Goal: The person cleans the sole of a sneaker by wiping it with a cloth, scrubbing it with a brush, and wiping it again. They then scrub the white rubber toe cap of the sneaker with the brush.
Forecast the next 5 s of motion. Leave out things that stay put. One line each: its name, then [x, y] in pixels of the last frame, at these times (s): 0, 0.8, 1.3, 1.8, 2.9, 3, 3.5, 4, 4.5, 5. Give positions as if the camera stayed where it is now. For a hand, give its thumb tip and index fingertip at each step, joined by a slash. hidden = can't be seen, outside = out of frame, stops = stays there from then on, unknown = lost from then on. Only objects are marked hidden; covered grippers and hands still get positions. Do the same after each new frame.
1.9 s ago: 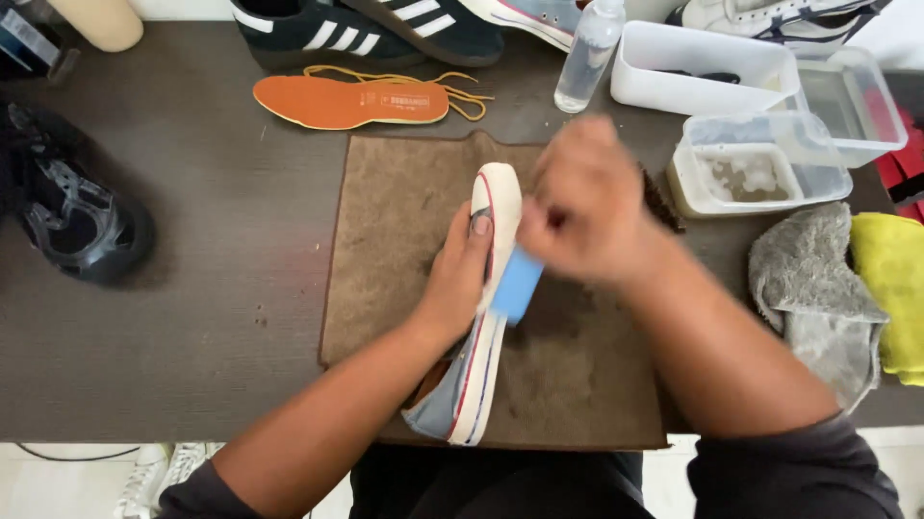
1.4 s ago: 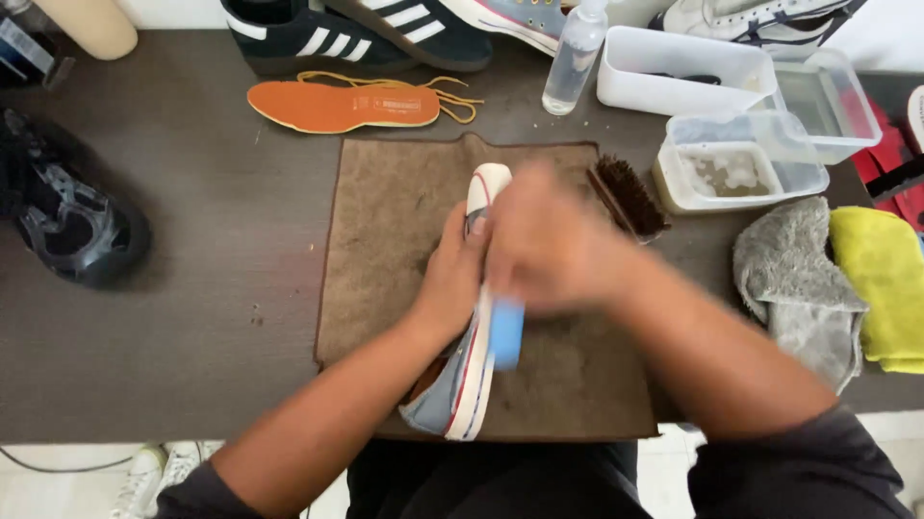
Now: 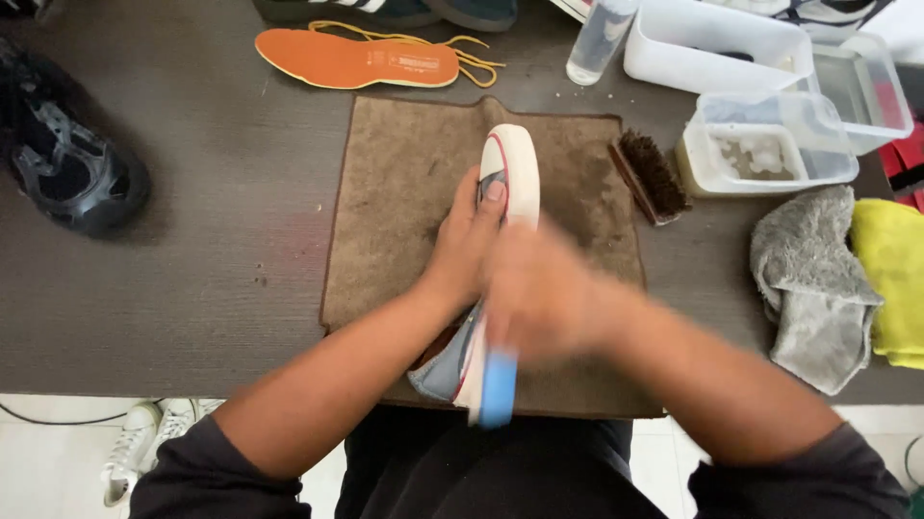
blue scrub brush: [497, 383] [533, 239] [498, 395] [530, 266] [522, 274] [490, 362] [498, 415] [554, 211] [539, 245] [553, 229]
unlaced gray-blue sneaker with white sole: [484, 285] [489, 280] [483, 272] [493, 278] [494, 270] [489, 275] [491, 268] [501, 280] stops
right hand: [489, 325]/[510, 329] [534, 170]/[549, 187] [497, 324]/[520, 317] [536, 203]/[558, 210] [528, 216]/[540, 225] [507, 286]/[518, 279] [490, 340]/[514, 334] [541, 150]/[567, 162] [514, 142]/[550, 158] [520, 155]/[547, 163]

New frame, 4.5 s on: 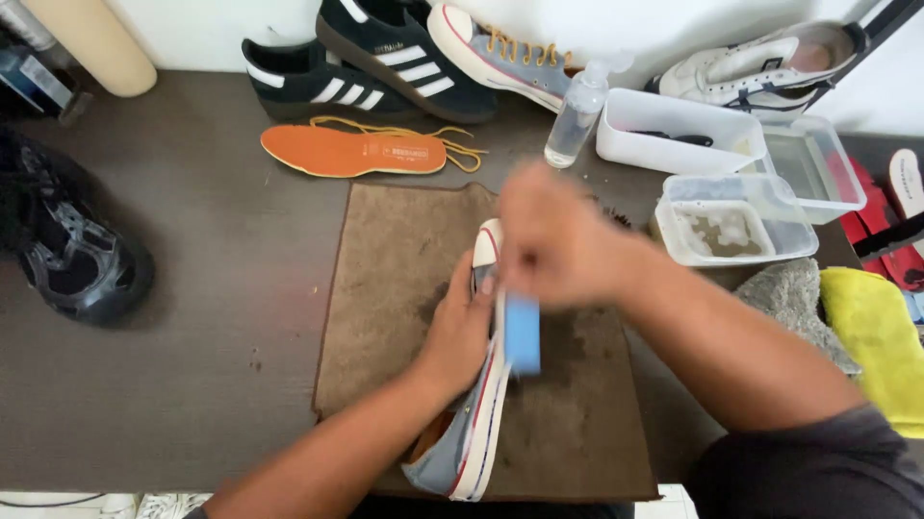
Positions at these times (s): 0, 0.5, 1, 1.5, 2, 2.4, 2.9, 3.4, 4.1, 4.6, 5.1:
blue scrub brush: [521, 332] [534, 313] [522, 225] [530, 323] [523, 224] [510, 219] [522, 358] [524, 280] [517, 350] [487, 482] [504, 404]
left hand: [493, 265]/[477, 241] [499, 269]/[477, 246] [499, 267]/[477, 243] [489, 279]/[482, 246] [492, 280]/[496, 250] [493, 283]/[493, 250] [494, 272]/[482, 244] [491, 272]/[477, 245] stops
right hand: [494, 238]/[527, 251] [500, 247]/[526, 252] [500, 170]/[531, 179] [482, 240]/[509, 245] [502, 176]/[517, 176] [501, 171]/[517, 172] [486, 269]/[512, 274] [513, 222]/[535, 236] [510, 290]/[538, 298] [485, 389]/[512, 401] [500, 341]/[522, 357]

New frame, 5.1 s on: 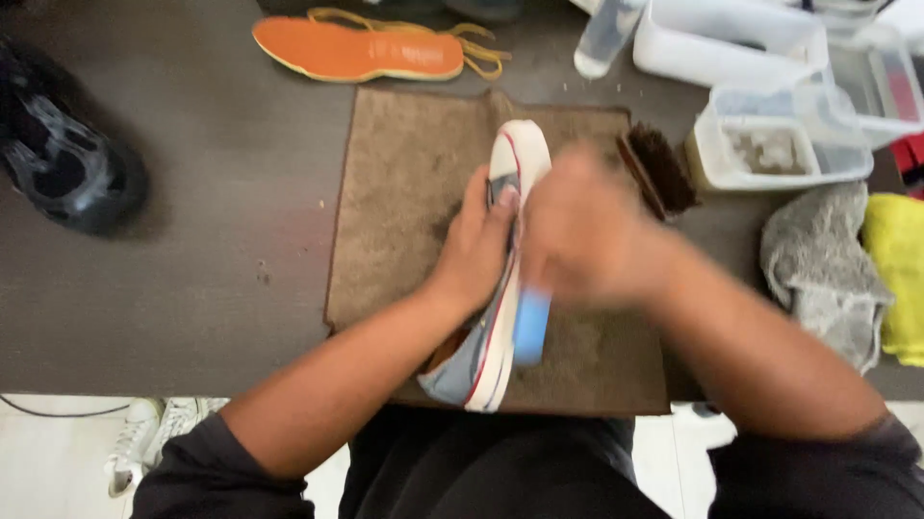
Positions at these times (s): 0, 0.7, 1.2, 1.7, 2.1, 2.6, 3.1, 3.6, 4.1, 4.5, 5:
blue scrub brush: [530, 324] [507, 400] [550, 255] [513, 347] [530, 309] [544, 242] [508, 369] [547, 213] [511, 288] [493, 364] [510, 341]
left hand: [511, 191]/[496, 169] [509, 198]/[512, 180] [516, 189]/[493, 167] [521, 191]/[501, 170] [519, 190]/[501, 167] [518, 187]/[499, 165] [518, 187]/[496, 167] [520, 191]/[499, 168] [513, 192]/[497, 170] [497, 191]/[483, 173] [494, 195]/[493, 171]
right hand: [528, 259]/[550, 276] [507, 326]/[537, 335] [544, 205]/[567, 216] [540, 208]/[568, 223] [533, 230]/[554, 243] [569, 175]/[589, 201] [525, 280]/[549, 291] [589, 159]/[598, 190] [565, 212]/[588, 241] [540, 274]/[562, 300] [551, 289]/[578, 316]

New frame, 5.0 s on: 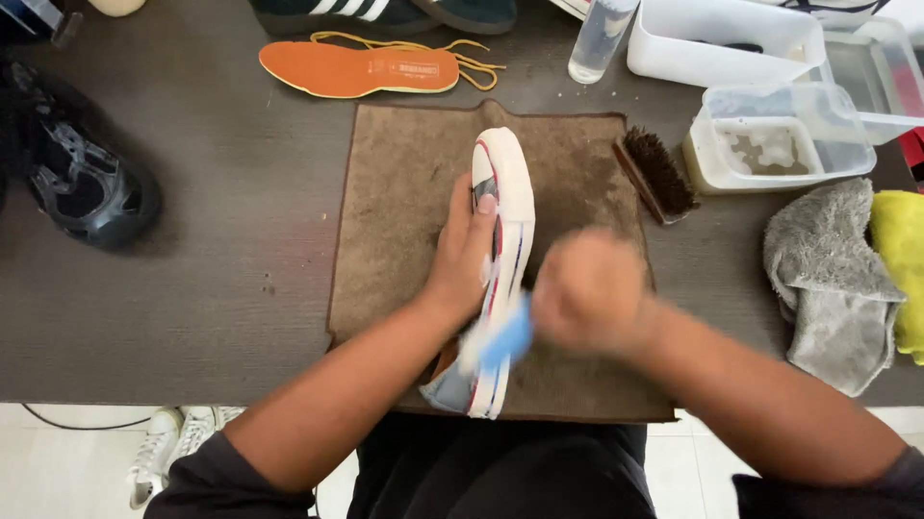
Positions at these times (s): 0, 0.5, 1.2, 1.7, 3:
blue scrub brush: [501, 337] [495, 335] [533, 199] [511, 292] [553, 137]
left hand: [484, 194]/[485, 171] [492, 189]/[481, 165] [508, 196]/[486, 167] [506, 190]/[488, 166] [511, 198]/[511, 162]
right hand: [539, 285]/[569, 311] [537, 288]/[561, 310] [569, 157]/[598, 189] [531, 190]/[556, 206] [550, 70]/[573, 74]

